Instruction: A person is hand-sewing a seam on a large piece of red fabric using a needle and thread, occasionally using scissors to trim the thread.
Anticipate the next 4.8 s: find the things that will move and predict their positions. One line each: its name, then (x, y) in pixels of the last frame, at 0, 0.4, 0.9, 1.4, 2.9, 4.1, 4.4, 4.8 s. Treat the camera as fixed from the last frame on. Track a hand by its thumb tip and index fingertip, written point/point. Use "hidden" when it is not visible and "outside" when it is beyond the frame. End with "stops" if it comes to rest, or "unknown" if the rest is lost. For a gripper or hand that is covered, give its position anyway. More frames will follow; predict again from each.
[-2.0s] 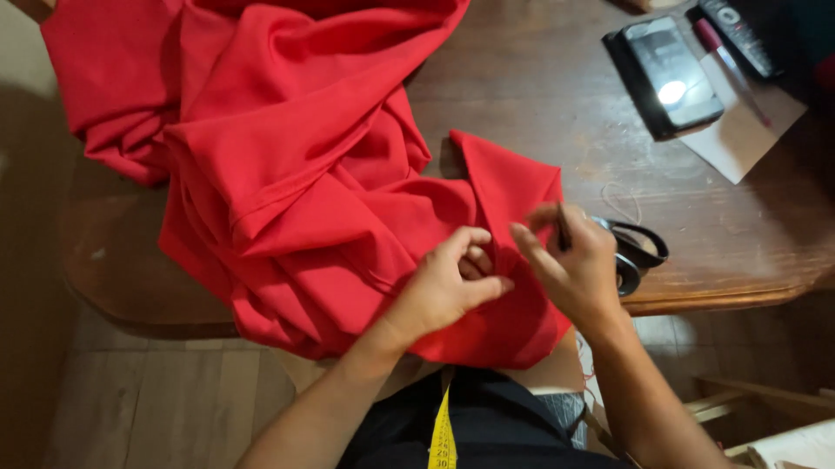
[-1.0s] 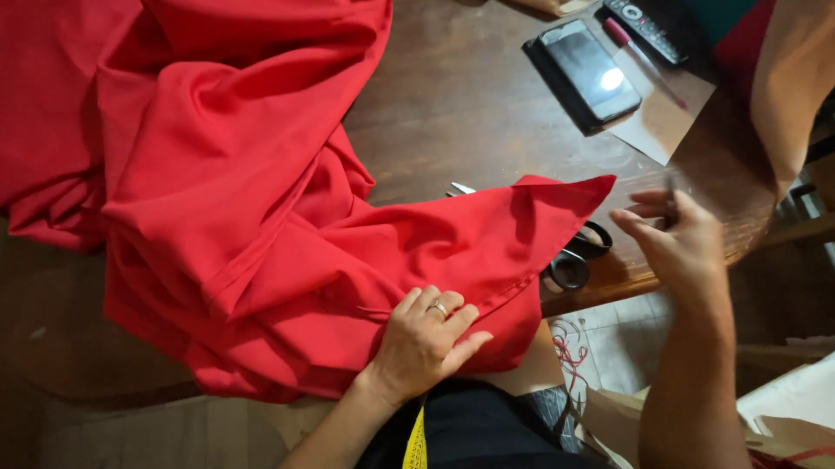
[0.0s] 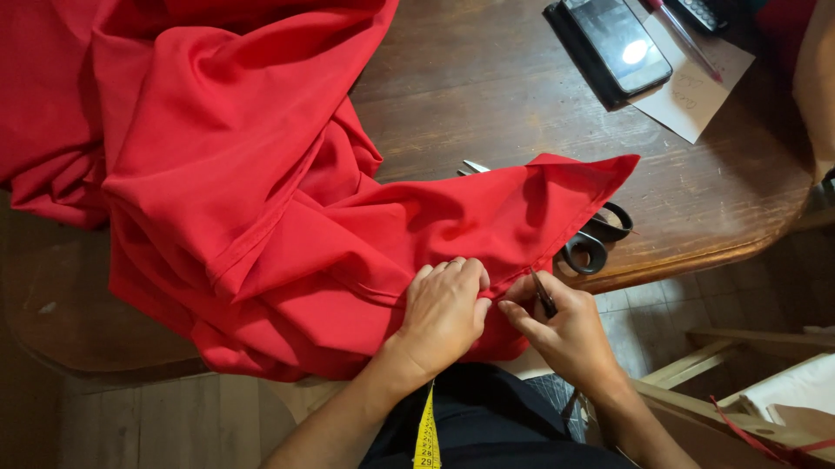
small black thread snips: (544, 297) (545, 303) (535, 303) (534, 307) (535, 299) (531, 304) (519, 318) (570, 297)
right hand: (504, 306)/(512, 306) (506, 311)/(508, 307) (502, 308)/(495, 301) (495, 312)/(492, 301) (499, 300)/(496, 299) (490, 303)/(494, 286) (493, 296)/(495, 288) (538, 281)/(540, 279)

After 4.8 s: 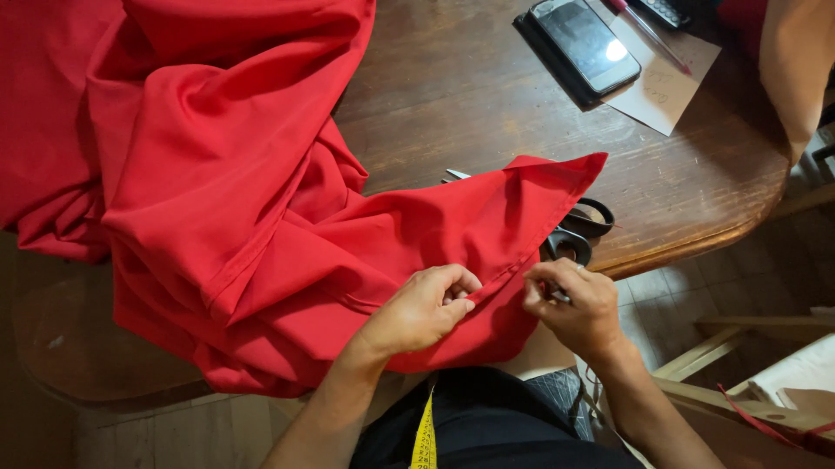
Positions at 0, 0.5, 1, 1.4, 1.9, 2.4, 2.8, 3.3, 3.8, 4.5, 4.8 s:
small black thread snips: (557, 293) (523, 304) (518, 301) (523, 301) (557, 288) (639, 275) (558, 284) (548, 269) (577, 293) (526, 225) (517, 240)
left hand: (472, 308)/(478, 297) (471, 307)/(477, 297) (471, 307)/(479, 300) (472, 306)/(480, 300) (472, 306)/(480, 299) (500, 307)/(482, 302) (498, 307)/(489, 300) (491, 308)/(490, 301) (472, 311)/(478, 283) (459, 264)/(473, 262) (456, 261)/(469, 260)
right hand: (526, 280)/(526, 278) (482, 313)/(483, 300) (481, 312)/(480, 303) (485, 305)/(482, 306) (523, 294)/(516, 293) (587, 275)/(596, 257) (527, 271)/(521, 261) (523, 258)/(511, 245) (530, 294)/(535, 273) (508, 232)/(514, 230) (516, 253)/(509, 246)

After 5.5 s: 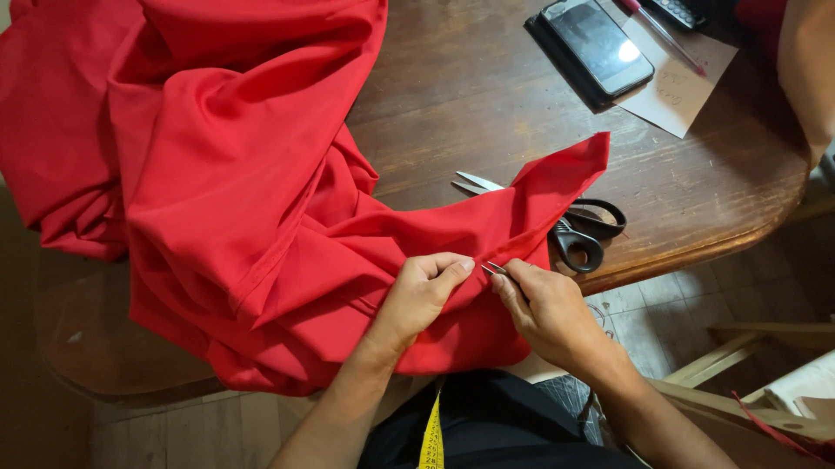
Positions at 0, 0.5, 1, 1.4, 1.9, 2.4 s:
small black thread snips: (506, 278) (505, 276) (505, 277) (505, 276) (538, 267) (525, 282)
right hand: (497, 280)/(505, 290) (493, 279)/(502, 290) (493, 281)/(504, 294) (493, 280)/(502, 293) (512, 263)/(500, 264) (492, 271)/(485, 267)

